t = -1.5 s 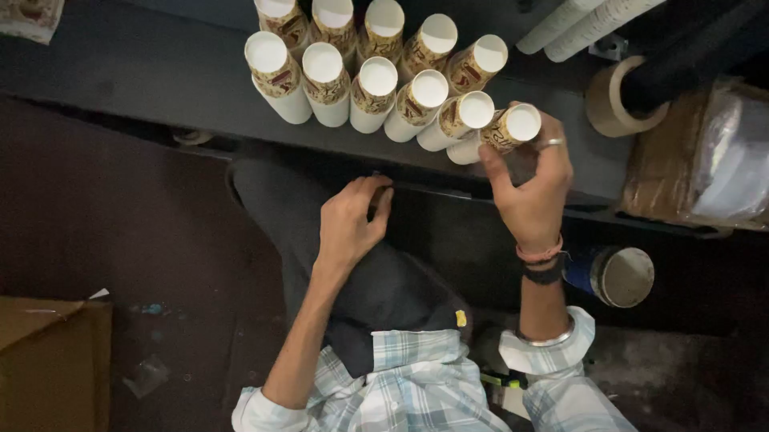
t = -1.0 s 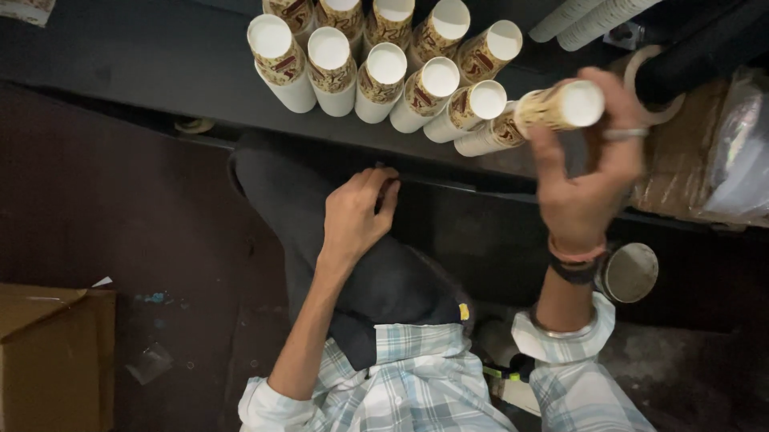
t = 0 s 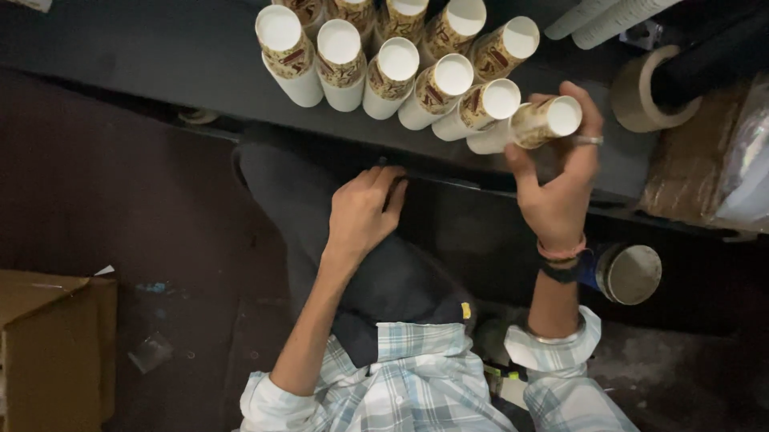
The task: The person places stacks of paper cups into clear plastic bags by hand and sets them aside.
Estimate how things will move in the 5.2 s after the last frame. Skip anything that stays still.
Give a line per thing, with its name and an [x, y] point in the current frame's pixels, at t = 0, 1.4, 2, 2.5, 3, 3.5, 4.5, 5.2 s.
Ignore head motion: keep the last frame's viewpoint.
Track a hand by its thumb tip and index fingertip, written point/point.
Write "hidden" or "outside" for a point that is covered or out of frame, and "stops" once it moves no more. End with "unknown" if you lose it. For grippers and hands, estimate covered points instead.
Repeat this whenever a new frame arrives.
printed paper cup: [548, 121] [588, 55] stops
clear plastic bag: hidden hidden outside outside [647, 239] [369, 256] [363, 243] [370, 295]
left hand: [402, 184]/[400, 174] [409, 188]/[407, 175] [411, 193]/[409, 179] [409, 192]/[407, 179] [455, 219]/[450, 193] [390, 251]/[396, 228] [367, 239]/[371, 231] [371, 239]/[372, 246]
right hand: [504, 144]/[564, 98] [679, 138]/[752, 118] [763, 187]/outside outside [732, 188]/[709, 199] [410, 204]/[395, 195] [388, 221]/[383, 219] [412, 213]/[405, 232]

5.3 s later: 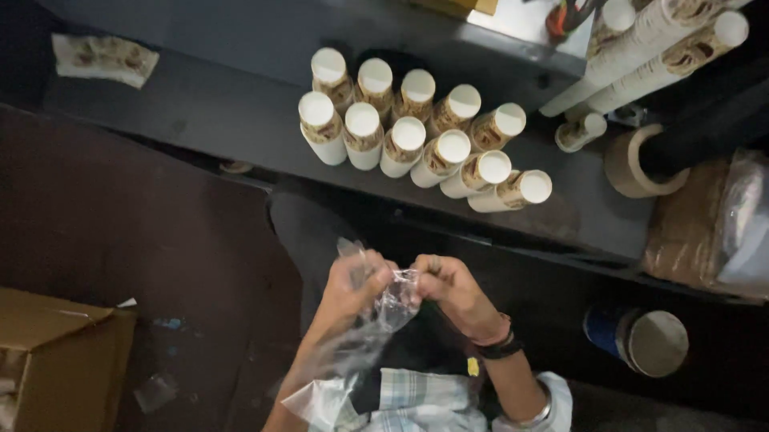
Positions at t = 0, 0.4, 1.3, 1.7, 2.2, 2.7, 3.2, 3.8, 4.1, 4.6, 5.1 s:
stack of printed paper cups: [509, 192] [509, 192] [386, 359] [380, 356] outside hidden hidden hidden hidden hidden hidden
stack of printed paper cups: [476, 175] [476, 175] [476, 175] [476, 175] [476, 175] [476, 175] [476, 175] [476, 175] [476, 175] [476, 175] [463, 235]
clear plastic bag: [354, 348] [423, 377] [391, 350] [375, 345] outside hidden hidden hidden hidden hidden hidden
clear plastic bag: hidden hidden hidden hidden outside [345, 304] [351, 296] [274, 371] [329, 369] [420, 354] [457, 239]
left hand: [388, 275]/[389, 284] [438, 361]/[442, 357] [427, 260]/[428, 261] [355, 324]/[359, 319] outside [361, 324]/[341, 274] [373, 308]/[360, 295] [358, 287]/[366, 278] [366, 310]/[365, 318] [410, 306]/[412, 314] [423, 227]/[430, 227]
right hand: [423, 274]/[421, 290] [441, 371]/[453, 365] [434, 332]/[411, 321] [380, 258]/[363, 260] [367, 275]/[356, 275] [361, 289]/[363, 287] [374, 284]/[373, 281] [366, 278]/[357, 264] [389, 299]/[384, 320] [454, 310]/[452, 302] [477, 206]/[464, 203]

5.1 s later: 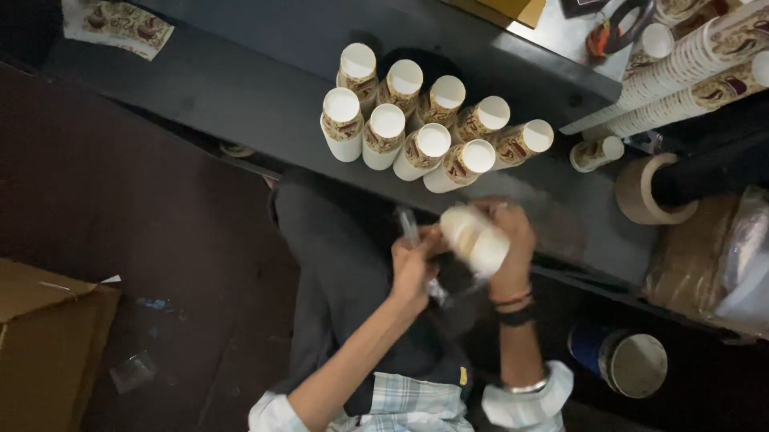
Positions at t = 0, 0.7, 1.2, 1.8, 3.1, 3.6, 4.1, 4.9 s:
stack of printed paper cups: [475, 240] [354, 362] hidden hidden hidden hidden hidden hidden
stack of printed paper cups: [520, 144] [520, 144] [520, 144] [496, 188] [490, 194] [490, 194] [490, 194] [366, 352]
clear plastic bag: [471, 244] [353, 352] hidden hidden hidden hidden hidden hidden
clear plastic bag: hidden hidden hidden [302, 349] [338, 280] [322, 337] [427, 347] [359, 356]
clear plastic bag: hidden hidden hidden hidden hidden [350, 269] [396, 259] [398, 239]
left hand: [437, 228]/[443, 229] [346, 319]/[356, 311] [142, 415]/[173, 387] [300, 297]/[313, 286] [403, 291]/[404, 270] [383, 301]/[387, 303] [433, 310]/[442, 316] [422, 271]/[423, 274]
right hand: [496, 212]/[482, 208] [373, 268]/[357, 260] [525, 178]/[573, 151] [457, 201]/[494, 180] [416, 265]/[400, 267] [425, 285]/[416, 305] [503, 297]/[505, 298] [430, 322]/[408, 313]

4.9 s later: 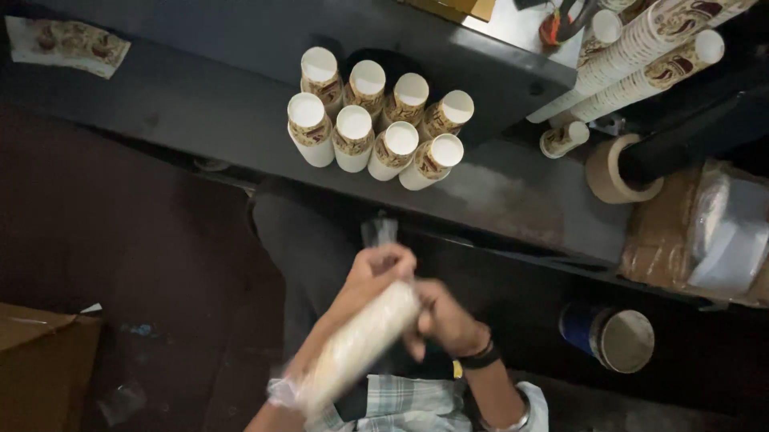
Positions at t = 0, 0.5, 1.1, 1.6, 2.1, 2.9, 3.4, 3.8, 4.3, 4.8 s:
stack of printed paper cups: [357, 348] [352, 363] hidden hidden hidden hidden hidden hidden hidden hidden
stack of printed paper cups: [431, 162] [431, 162] [431, 162] [431, 162] [431, 162] [431, 162] [431, 162] [431, 162] [431, 162] [393, 283]
clear plastic bag: [381, 234] [305, 299] [328, 303] [347, 306] [361, 300] [293, 328] [303, 323] [347, 336] [463, 173] [391, 289]
left hand: [406, 264]/[409, 266] [340, 322]/[354, 308] [13, 406]/[68, 365] [365, 298]/[362, 295] [346, 289]/[365, 299] [353, 299]/[356, 288] [357, 313]/[357, 317] [369, 317]/[363, 325] [419, 195]/[429, 191] [401, 237]/[408, 236]
right hand: [417, 313]/[396, 306] [357, 278]/[341, 270] [357, 272]/[344, 260] [365, 282]/[364, 279] [373, 278]/[370, 286] [371, 289]/[355, 279] [386, 290]/[384, 308] [378, 323]/[375, 331] [473, 163]/[478, 159] [418, 230]/[416, 230]

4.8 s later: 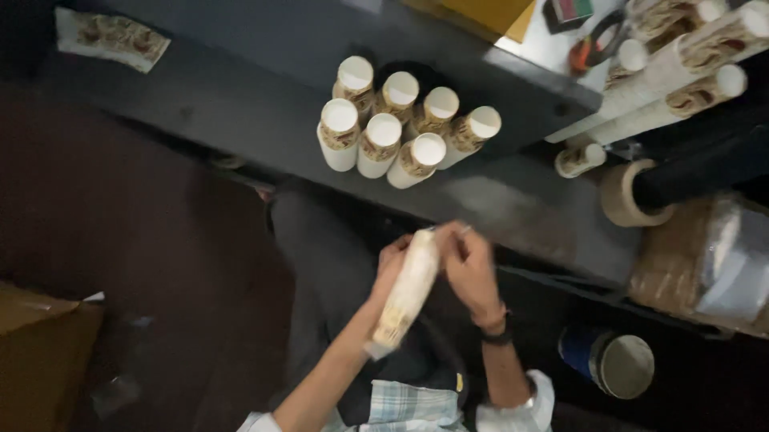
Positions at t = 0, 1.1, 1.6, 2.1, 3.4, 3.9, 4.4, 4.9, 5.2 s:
stack of printed paper cups: hidden hidden hidden hidden [370, 211] [338, 211] [414, 182] [491, 163] [501, 138]
tall stack of printed paper cups: hidden hidden hidden hidden [498, 159] [496, 169] [556, 177] [664, 143] [645, 156]
right hand: [436, 241]/[433, 241] [766, 252]/outside unknown

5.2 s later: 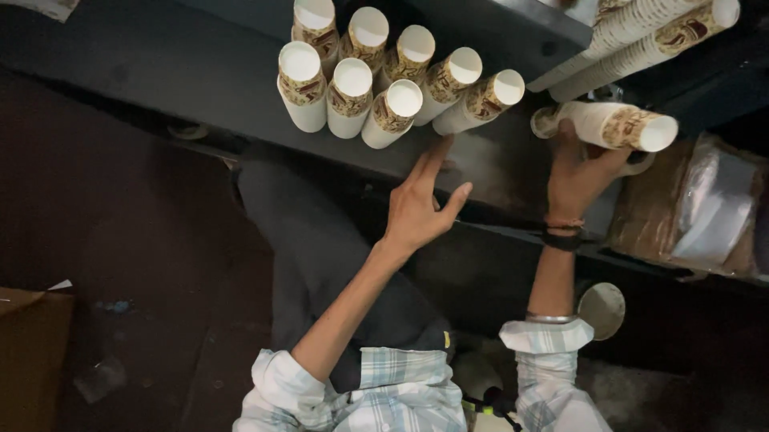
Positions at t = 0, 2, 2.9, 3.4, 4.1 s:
stack of printed paper cups: [478, 103] [458, 127] stops
tall stack of printed paper cups: [615, 126] hidden [531, 111] [532, 138] [498, 153]
stack of printed paper cups: hidden hidden [410, 166] [423, 152] [429, 146]
left hand: [468, 186]/[447, 133] [463, 205]/[450, 162] [437, 177]/[401, 154] [428, 176]/[388, 158] [428, 187]/[411, 169]

